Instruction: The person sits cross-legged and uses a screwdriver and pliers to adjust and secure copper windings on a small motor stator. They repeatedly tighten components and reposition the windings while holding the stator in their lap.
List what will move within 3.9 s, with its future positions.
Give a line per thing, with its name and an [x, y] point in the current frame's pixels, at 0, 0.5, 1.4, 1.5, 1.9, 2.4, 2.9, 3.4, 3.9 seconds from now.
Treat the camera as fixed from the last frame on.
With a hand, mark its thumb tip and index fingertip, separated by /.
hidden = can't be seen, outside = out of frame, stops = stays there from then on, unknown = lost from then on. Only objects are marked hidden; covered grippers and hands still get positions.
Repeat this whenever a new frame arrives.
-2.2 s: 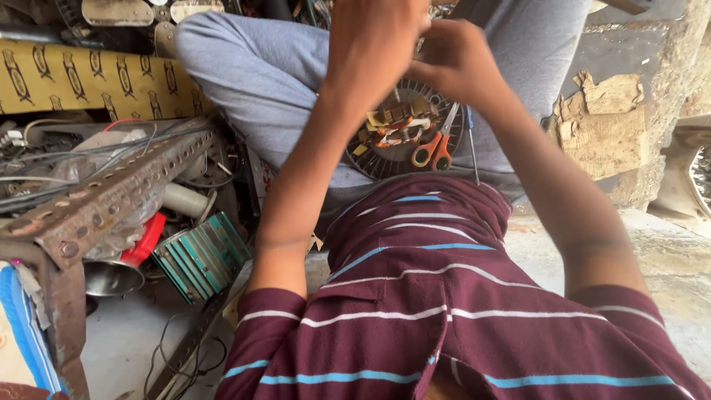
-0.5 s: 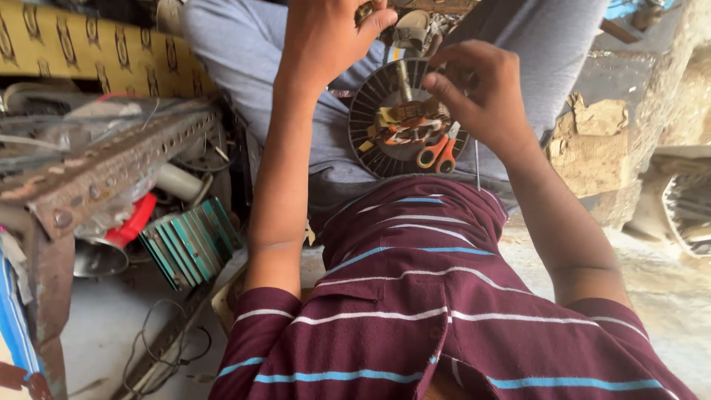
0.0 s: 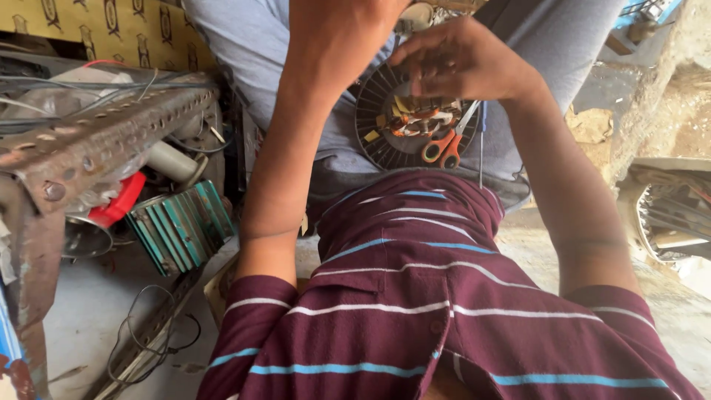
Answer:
right hand: [420, 92]/[401, 68] [417, 89]/[415, 79] [429, 143]/[428, 127] [426, 147]/[428, 124] [430, 153]/[434, 132] [442, 95]/[434, 87] [453, 137]/[460, 118] [447, 91]/[449, 84] [420, 165]/[427, 134]

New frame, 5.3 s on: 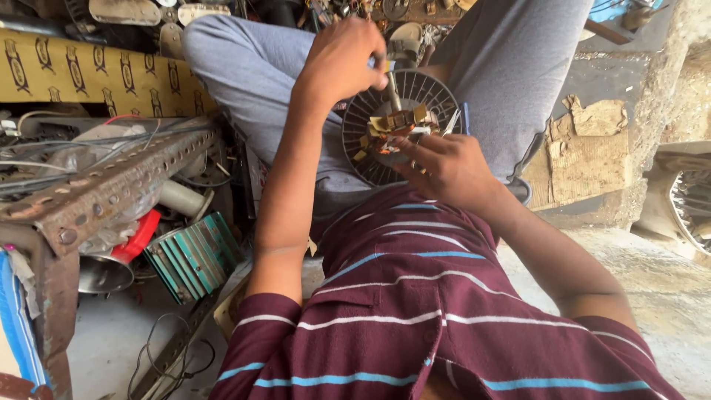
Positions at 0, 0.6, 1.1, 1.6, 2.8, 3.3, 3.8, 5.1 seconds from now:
thin copper wire: hidden [398, 99] [384, 91] [390, 69] [376, 65] [383, 68] hidden hidden
left hand: [383, 81]/[379, 70] [408, 175]/[398, 170] [382, 64]/[371, 61] unknown
right hand: [403, 171]/[400, 146] [424, 95]/[413, 87] [406, 163]/[409, 140] [391, 77]/[388, 71] [383, 83]/[387, 75] [384, 76]/[385, 70] [405, 65]/[406, 58] [402, 77]/[401, 66]

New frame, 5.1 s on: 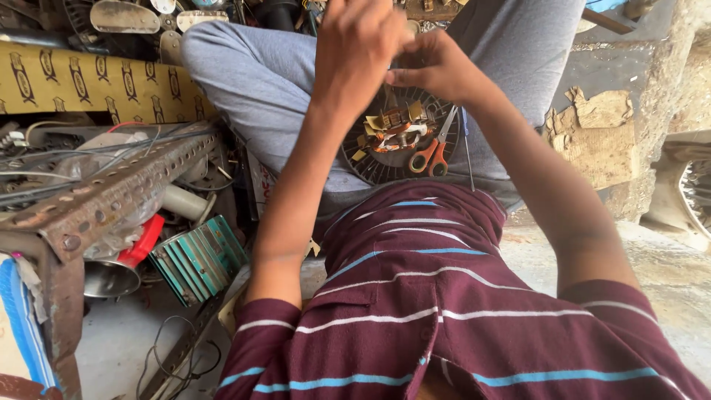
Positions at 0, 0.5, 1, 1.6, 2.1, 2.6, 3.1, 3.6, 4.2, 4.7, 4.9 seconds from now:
thin copper wire: hidden hidden hidden [396, 73] [350, 116] [378, 90] hidden hidden [338, 85] [348, 119] [357, 114]
motor stator with copper windings and shaft: [398, 130] [397, 117] [396, 125] [413, 128] [392, 126] [397, 120] [387, 116] [392, 119] stops
left hand: [409, 33]/[396, 39] [386, 156]/[376, 159] [363, 86]/[367, 82] [409, 107]/[396, 108] [402, 204]/[398, 205] [378, 85]/[366, 80] [386, 67]/[372, 56] [379, 65]/[362, 64] [412, 137]/[402, 125] [403, 199]/[397, 206] [362, 108]/[353, 115]
right hand: [395, 77]/[394, 66] [410, 143]/[402, 128] [400, 167]/[393, 136] [407, 79]/[399, 69] [411, 148]/[406, 136] [399, 160]/[395, 127] [413, 117]/[420, 95] [418, 79]/[412, 77] [399, 92]/[393, 89] [410, 153]/[398, 146] [397, 166]/[391, 136]

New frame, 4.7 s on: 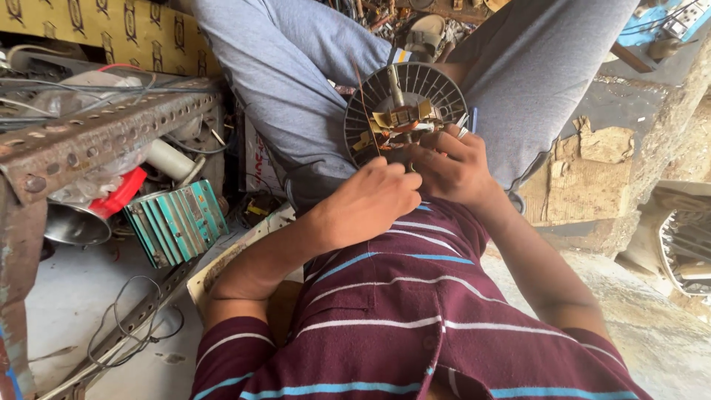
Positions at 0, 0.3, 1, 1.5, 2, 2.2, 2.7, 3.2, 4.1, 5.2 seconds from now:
thin copper wire: [366, 111] [376, 107] [404, 96] [410, 78] [417, 59] hidden hidden hidden hidden hidden
motor stator with copper windings and shaft: [403, 122] [406, 123] [406, 113] [404, 127] [408, 130] [410, 129] [415, 125] [432, 137] stops
left hand: [406, 204]/[398, 210] [382, 102]/[372, 108] [407, 158]/[406, 155] [389, 91]/[377, 84] [433, 13]/[420, 11] [423, 123]/[415, 131] [394, 95]/[382, 94] [419, 112]/[416, 111] [436, 42]/[423, 44] [441, 86]/[434, 79]
right hand: [421, 158]/[411, 149] [405, 168]/[406, 137] [424, 89]/[423, 83] [407, 164]/[407, 132] [416, 83]/[417, 64] [427, 88]/[418, 78] [413, 168]/[414, 140] [429, 84]/[426, 77] [420, 74]/[413, 60] [423, 81]/[426, 73]

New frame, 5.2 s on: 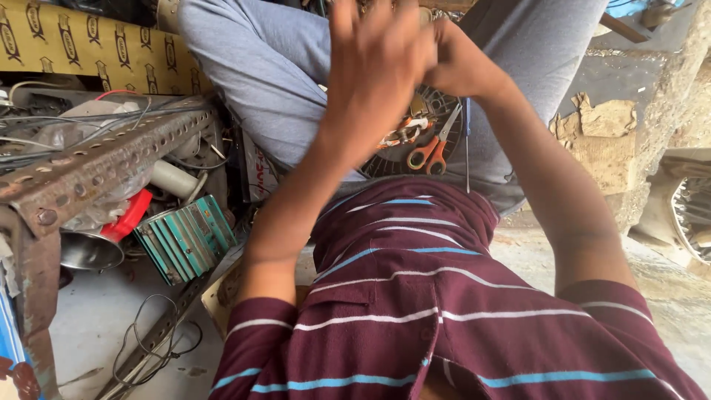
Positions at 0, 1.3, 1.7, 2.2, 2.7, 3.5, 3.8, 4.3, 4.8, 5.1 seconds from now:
right hand: [403, 77]/[406, 69] [422, 81]/[428, 57] [422, 93]/[419, 85] [401, 164]/[400, 139] [399, 81]/[391, 69] [416, 108]/[429, 107] [410, 81]/[406, 75] [406, 163]/[405, 154] [400, 141]/[396, 130] [407, 154]/[405, 136]

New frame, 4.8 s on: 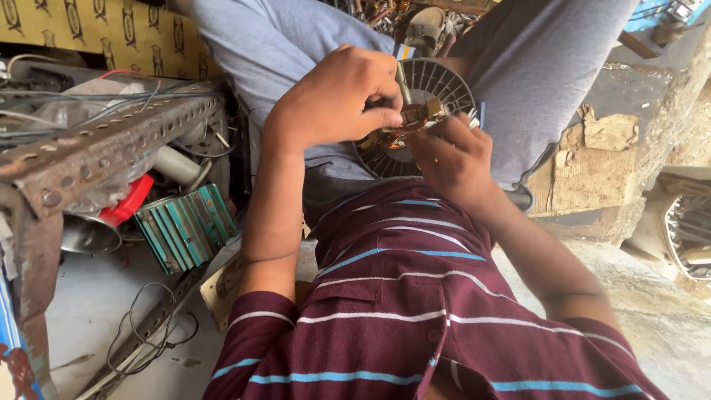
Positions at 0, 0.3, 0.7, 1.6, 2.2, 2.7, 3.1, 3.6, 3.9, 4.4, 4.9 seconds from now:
thin copper wire: hidden [400, 93] hidden hidden hidden [403, 83] [407, 81] [414, 78] [409, 71] [368, 79] hidden
motor stator with copper windings and shaft: [411, 122] [410, 120] [407, 138] [407, 138] [417, 136] [418, 136] [418, 136] [418, 136] [418, 136] [420, 132] [422, 127]
left hand: [395, 124]/[386, 110] [398, 79]/[392, 69] [405, 55]/[390, 50] [420, 95]/[410, 97] [397, 124]/[384, 124] [408, 39]/[403, 36] [436, 57]/[432, 59] [425, 11]/[410, 6] [415, 2]/outside [436, 140]/[436, 144] [400, 148]/[384, 151]
right hand: [411, 142]/[409, 131] [416, 155]/[416, 137] [454, 134]/[470, 123] [418, 108]/[410, 100] [417, 170]/[415, 144] [436, 127]/[439, 122] [437, 90]/[426, 77] [420, 89]/[411, 80] [406, 83]/[404, 81] [417, 100]/[414, 95] [426, 164]/[422, 145]

